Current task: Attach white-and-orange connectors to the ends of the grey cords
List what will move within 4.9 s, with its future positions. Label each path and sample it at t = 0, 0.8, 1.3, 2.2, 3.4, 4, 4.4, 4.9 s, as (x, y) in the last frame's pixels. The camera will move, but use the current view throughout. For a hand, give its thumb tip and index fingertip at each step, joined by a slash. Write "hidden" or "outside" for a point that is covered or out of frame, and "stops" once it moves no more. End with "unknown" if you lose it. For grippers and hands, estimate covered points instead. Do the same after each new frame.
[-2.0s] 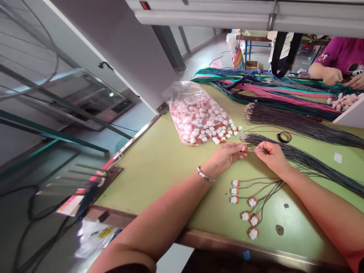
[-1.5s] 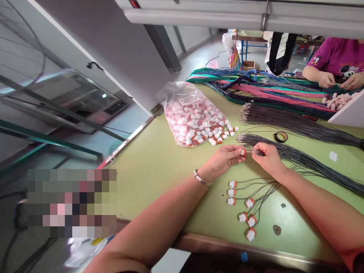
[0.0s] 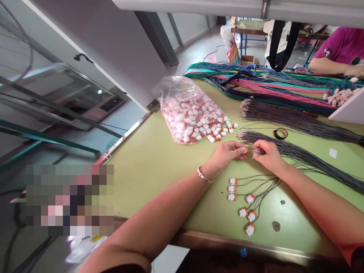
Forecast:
white-and-orange connector: (245, 151) (245, 151) (247, 153) (249, 154) (244, 170) stops
white-and-orange connector: hidden hidden hidden hidden hidden (222, 134) (238, 153) (241, 151)
left hand: (249, 149)/(246, 149) (247, 149)/(244, 150) (250, 150)/(246, 150) (252, 153)/(248, 152) (231, 146)/(231, 150) (221, 138)/(226, 134) (243, 146)/(242, 152) (241, 148)/(244, 148)
right hand: (252, 155)/(254, 154) (254, 155)/(255, 154) (253, 156)/(255, 154) (253, 156)/(255, 155) (247, 158)/(247, 151) (250, 150)/(252, 151) stops

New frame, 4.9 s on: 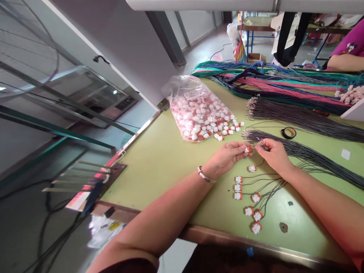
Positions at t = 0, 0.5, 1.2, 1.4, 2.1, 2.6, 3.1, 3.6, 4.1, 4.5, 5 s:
white-and-orange connector: (248, 149) (249, 149) (253, 151) (252, 149) (251, 157) (256, 174) stops
white-and-orange connector: hidden hidden hidden hidden hidden (222, 138) (236, 146) (244, 154) (247, 151) (247, 152) (249, 153)
left hand: (249, 146)/(251, 147) (250, 150)/(248, 147) (254, 154)/(253, 154) (254, 152)/(251, 150) (253, 160)/(254, 160) (222, 139)/(223, 137) (238, 145)/(239, 144) (251, 153)/(248, 154) (247, 150)/(246, 148) (248, 153)/(246, 149) (251, 155)/(248, 155)
right hand: (255, 148)/(258, 151) (255, 148)/(259, 151) (254, 151)/(260, 155) (256, 149)/(260, 152) (257, 154)/(259, 154) (255, 151)/(254, 146) (255, 149)/(257, 151) (252, 153)/(255, 155) (255, 151)/(258, 156) (256, 152)/(258, 157) (255, 155)/(259, 159)

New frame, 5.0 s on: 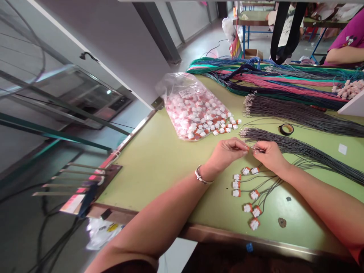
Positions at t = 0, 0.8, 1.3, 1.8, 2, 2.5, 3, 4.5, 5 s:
white-and-orange connector: (247, 150) (248, 151) (249, 153) (242, 168) stops
white-and-orange connector: hidden hidden hidden hidden hidden (220, 131) (245, 149) (249, 152) (250, 151)
left hand: (248, 153)/(246, 152) (249, 153)/(246, 150) (253, 155)/(248, 152) (223, 135)/(225, 135) (219, 134)/(221, 133) (223, 134)/(224, 130) (247, 150)/(248, 146) (254, 155)/(254, 151) (252, 153)/(253, 151)
right hand: (253, 153)/(257, 156) (255, 151)/(256, 152) (252, 155)/(254, 154) (253, 147)/(254, 145) (254, 146)/(258, 148) (255, 145)/(258, 148) (256, 147)/(259, 150) (255, 153)/(257, 152) (256, 151)/(258, 152)

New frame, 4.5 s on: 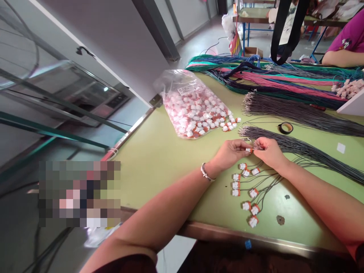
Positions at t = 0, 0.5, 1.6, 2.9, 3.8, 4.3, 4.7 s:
white-and-orange connector: (249, 150) (249, 149) (248, 146) (247, 181) stops
white-and-orange connector: hidden hidden hidden (225, 129) (243, 147) (246, 148) (249, 150)
left hand: (254, 153)/(253, 150) (251, 151)/(252, 149) (251, 147)/(248, 144) (226, 131)/(228, 130) (245, 142)/(245, 145) (248, 150)/(248, 152) (254, 150)/(249, 150)

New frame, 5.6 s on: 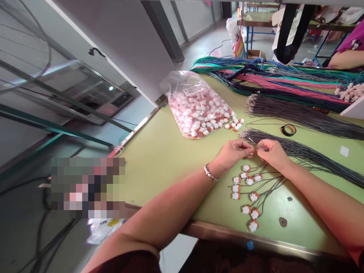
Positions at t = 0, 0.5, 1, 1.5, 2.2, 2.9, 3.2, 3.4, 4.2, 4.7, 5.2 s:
white-and-orange connector: (251, 152) (249, 162) (245, 161) stops
white-and-orange connector: hidden hidden hidden (234, 143) (247, 150) (250, 151) (250, 150) (250, 150) (251, 157) stops
white-and-orange connector: hidden hidden hidden hidden hidden hidden hidden hidden hidden (232, 135) (249, 148)
left hand: (258, 151)/(252, 151) (253, 164)/(250, 163) (234, 135)/(238, 136) (236, 140)/(238, 137) (250, 147)/(247, 146) (255, 147)/(250, 152) (254, 146)/(249, 151) (254, 145)/(249, 150) (231, 132)/(234, 127) (232, 136)/(238, 132) (253, 150)/(256, 150)
right hand: (258, 152)/(259, 153) (257, 142)/(259, 145) (256, 145)/(258, 149) (254, 146)/(256, 150) (256, 149)/(259, 153) (257, 153)/(257, 155) (257, 152)/(257, 152) (256, 153)/(255, 153) (253, 153)/(253, 146) (257, 145)/(258, 144) (252, 154)/(253, 162)

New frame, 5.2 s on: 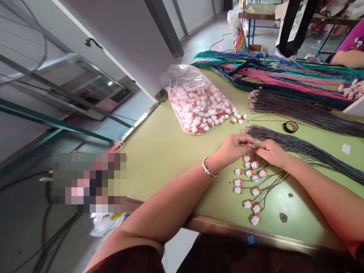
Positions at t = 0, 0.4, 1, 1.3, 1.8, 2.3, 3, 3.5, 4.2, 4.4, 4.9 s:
white-and-orange connector: (250, 145) (250, 142) (250, 143) (250, 143) (253, 145) (253, 145) (253, 150) (248, 154) stops
white-and-orange connector: hidden hidden hidden hidden hidden hidden hidden hidden (232, 130) (233, 130) (247, 142)
left hand: (255, 147)/(258, 147) (253, 144)/(255, 145) (251, 144)/(253, 140) (251, 143)/(252, 140) (256, 148)/(256, 145) (255, 144)/(254, 141) (257, 155)/(257, 152) (246, 119)/(250, 120) (233, 131)/(233, 133) (234, 130)/(236, 132) (252, 146)/(256, 142)
right hand: (253, 151)/(255, 159) (254, 146)/(259, 151) (259, 145)/(261, 148) (260, 146)/(261, 149) (258, 146)/(259, 149) (259, 146)/(259, 148) (259, 142)/(261, 144) (259, 142)/(259, 141) (259, 145)/(261, 148) (257, 146)/(257, 147) (261, 143)/(264, 144)

